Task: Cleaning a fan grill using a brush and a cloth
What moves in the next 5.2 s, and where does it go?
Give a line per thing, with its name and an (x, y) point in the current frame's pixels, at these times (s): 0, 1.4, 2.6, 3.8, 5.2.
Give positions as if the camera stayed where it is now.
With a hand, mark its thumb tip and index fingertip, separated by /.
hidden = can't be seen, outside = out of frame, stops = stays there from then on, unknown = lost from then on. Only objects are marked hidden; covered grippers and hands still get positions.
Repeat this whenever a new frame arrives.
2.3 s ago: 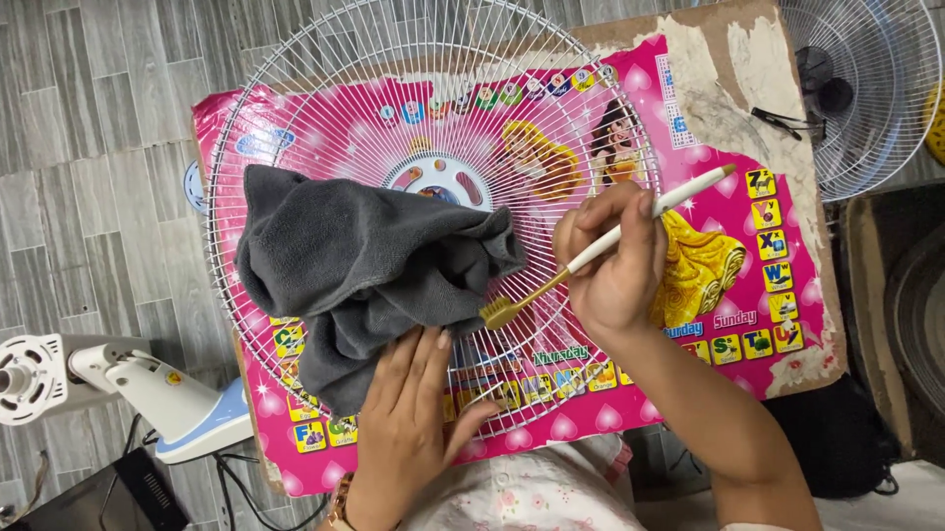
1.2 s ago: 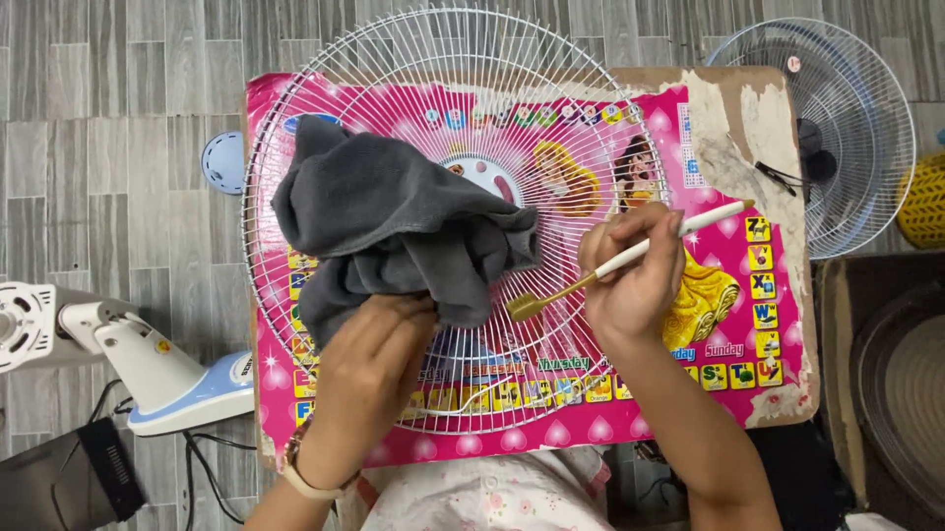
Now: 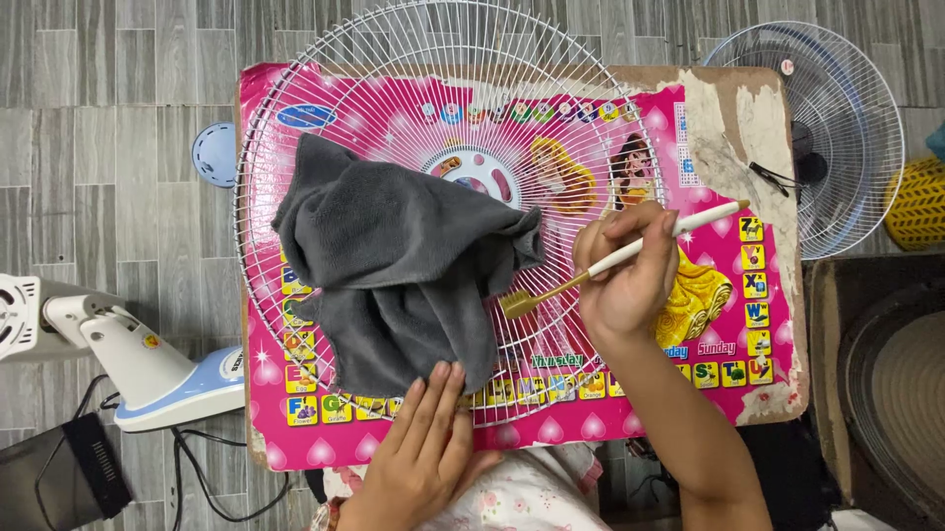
dark gray cloth: (399, 265) (402, 268) (406, 276) (397, 214) (410, 89)
white and gold toothbrush: (623, 257) (621, 250) (617, 250) (631, 252) (604, 288)
left hand: (504, 449)/(466, 404) (491, 420)/(486, 403) (493, 412)/(497, 396) (414, 315)/(422, 269) (452, 240)/(465, 174)
right hand: (674, 218)/(621, 236) (668, 215)/(617, 233) (666, 214)/(614, 232) (690, 217)/(631, 233) (578, 260)/(579, 286)

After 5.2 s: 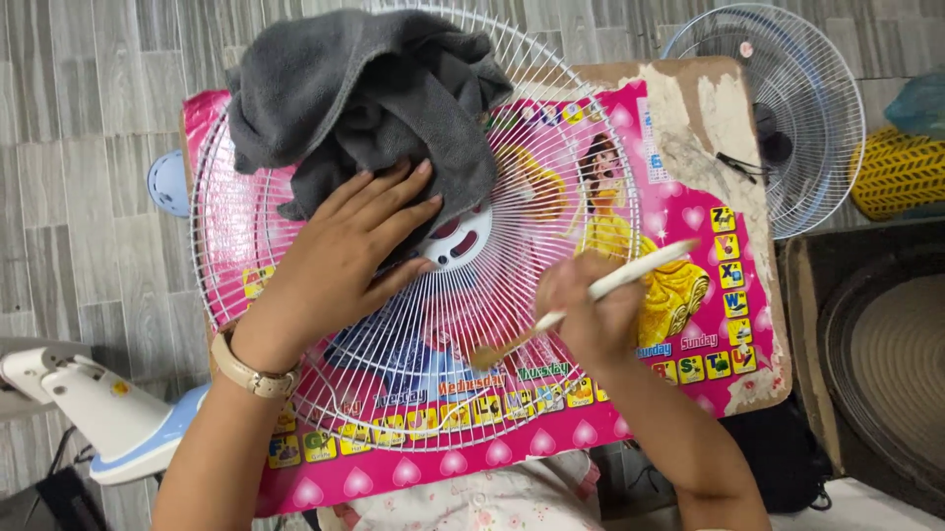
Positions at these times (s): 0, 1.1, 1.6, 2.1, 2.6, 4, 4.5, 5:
dark gray cloth: (372, 118) (410, 199) (403, 250) (406, 249) (431, 280) (436, 275) (433, 277) (439, 261)
white and gold toothbrush: (586, 299) (625, 236) (689, 173) (599, 101) (636, 184) (639, 194) stops
white wire fan grill: (416, 224) (416, 224) (424, 237) (431, 243) (450, 250) stops
left hand: (430, 266)/(437, 197) (484, 372)/(492, 345) (499, 429)/(493, 414) (503, 446)/(497, 405) (469, 453)/(450, 408) (486, 462)/(455, 401) (476, 461)/(453, 414) (478, 426)/(450, 367)
right hand: (558, 273)/(561, 300) (656, 199)/(619, 235) (704, 187)/(677, 148) (571, 124)/(573, 77) (592, 213)/(611, 173) (596, 222)/(615, 180) stops

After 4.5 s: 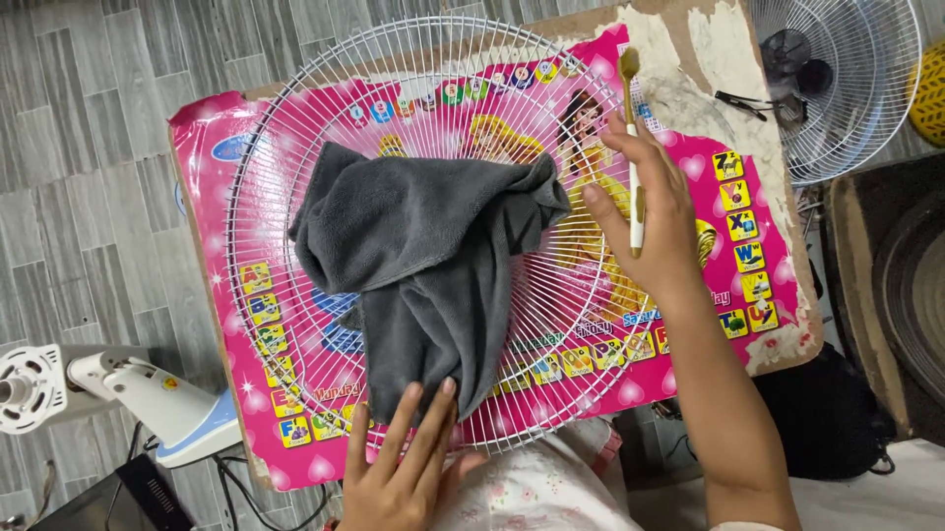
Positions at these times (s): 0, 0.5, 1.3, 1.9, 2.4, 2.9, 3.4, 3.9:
dark gray cloth: (425, 265) (426, 249) (433, 245) (435, 243) (437, 241) (439, 243) (442, 244) (441, 233)
white wire fan grill: (440, 236) (438, 232) (450, 258) (452, 253) stops
left hand: (482, 449)/(454, 403) (480, 415)/(444, 357) (478, 422)/(451, 367) (479, 408)/(452, 354) (470, 410)/(450, 357) (469, 420)/(454, 378) (483, 413)/(458, 369) (497, 404)/(452, 363)

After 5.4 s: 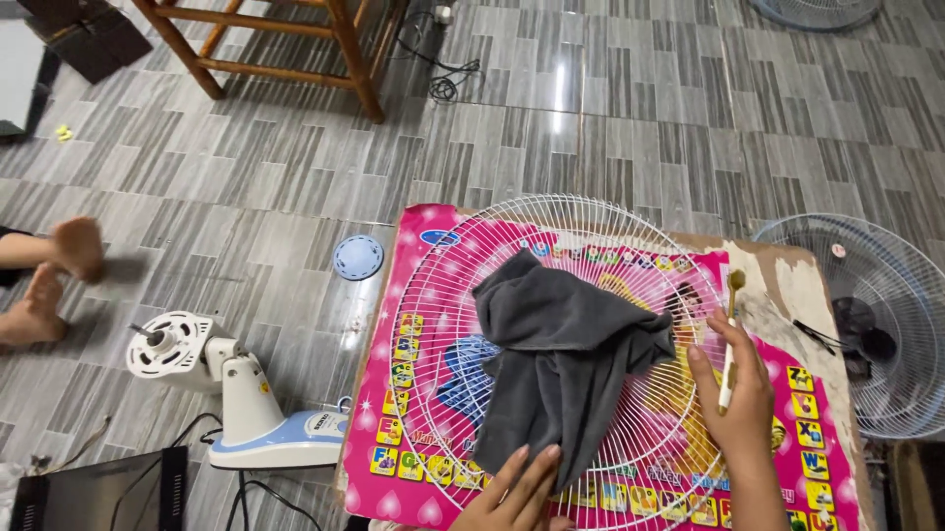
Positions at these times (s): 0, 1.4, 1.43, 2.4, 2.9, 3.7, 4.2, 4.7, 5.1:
dark gray cloth: (561, 354) (560, 357) (560, 357) (558, 363) (560, 360) (538, 363) (551, 358) (553, 374) (555, 385)
white and gold toothbrush: (729, 342) (735, 343) (735, 343) (740, 345) (735, 343) (734, 347) (730, 382) (630, 514) outside
left hand: (574, 518)/(551, 465) (579, 523)/(565, 485) (583, 521)/(567, 486) (583, 501)/(573, 477) (584, 498)/(581, 454) outside/(564, 502) (573, 526)/(563, 451) (490, 485)/(495, 448) (490, 480)/(499, 443)
right hand: (694, 353)/(710, 326) (696, 353)/(712, 326) (696, 353)/(712, 326) (699, 358)/(717, 329) (695, 356)/(713, 329) (693, 360)/(711, 334) (690, 396)/(710, 365) outside/(579, 530) outside

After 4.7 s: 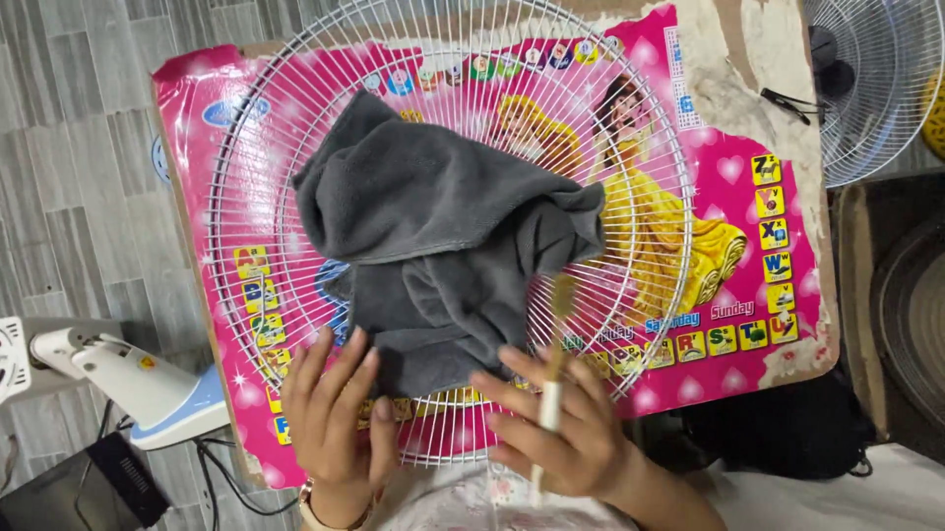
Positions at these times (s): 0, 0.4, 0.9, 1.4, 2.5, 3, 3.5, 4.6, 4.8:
dark gray cloth: (440, 243) (450, 252) (451, 250) (455, 261) stops
white and gold toothbrush: (552, 383) (526, 411) (528, 406) (525, 416) (535, 422) (548, 426) (545, 420) (547, 408) (561, 435)
white wire fan grill: (450, 227) (442, 224) (437, 230) (437, 246) (432, 244) stops
left hand: (389, 397)/(381, 358) (385, 394)/(384, 353) (375, 390)/(372, 344) (373, 387)/(373, 347) stops
right hand: (494, 449)/(497, 416) (464, 451)/(479, 437) (464, 436)/(479, 413) (459, 461)/(479, 430) (462, 466)/(487, 433) (475, 458)/(497, 436) (470, 455)/(494, 438) (474, 439)/(499, 424) (490, 468)/(509, 452)

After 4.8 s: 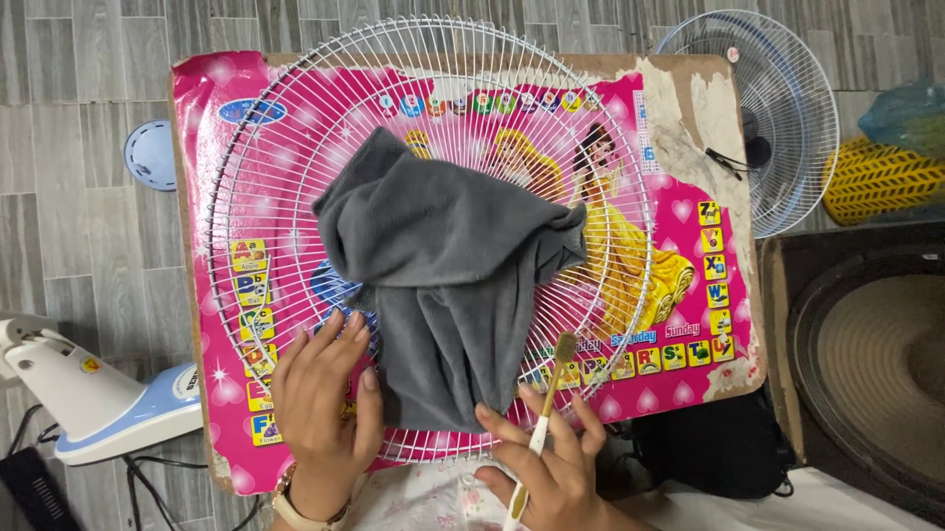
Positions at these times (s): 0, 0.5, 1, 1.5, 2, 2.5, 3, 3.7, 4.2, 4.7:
white and gold toothbrush: (540, 431) (542, 430) (559, 429) (548, 431) (554, 420) (554, 425) (565, 425) (553, 406) (571, 410) (561, 414)
right hand: (473, 463)/(490, 447) (474, 458)/(496, 446) (492, 452)/(511, 443) (486, 452)/(503, 443) (488, 440)/(506, 434) (487, 444)/(507, 437) (500, 444)/(516, 436) (489, 428)/(507, 419) (507, 426)/(524, 419) (493, 437)/(515, 420)

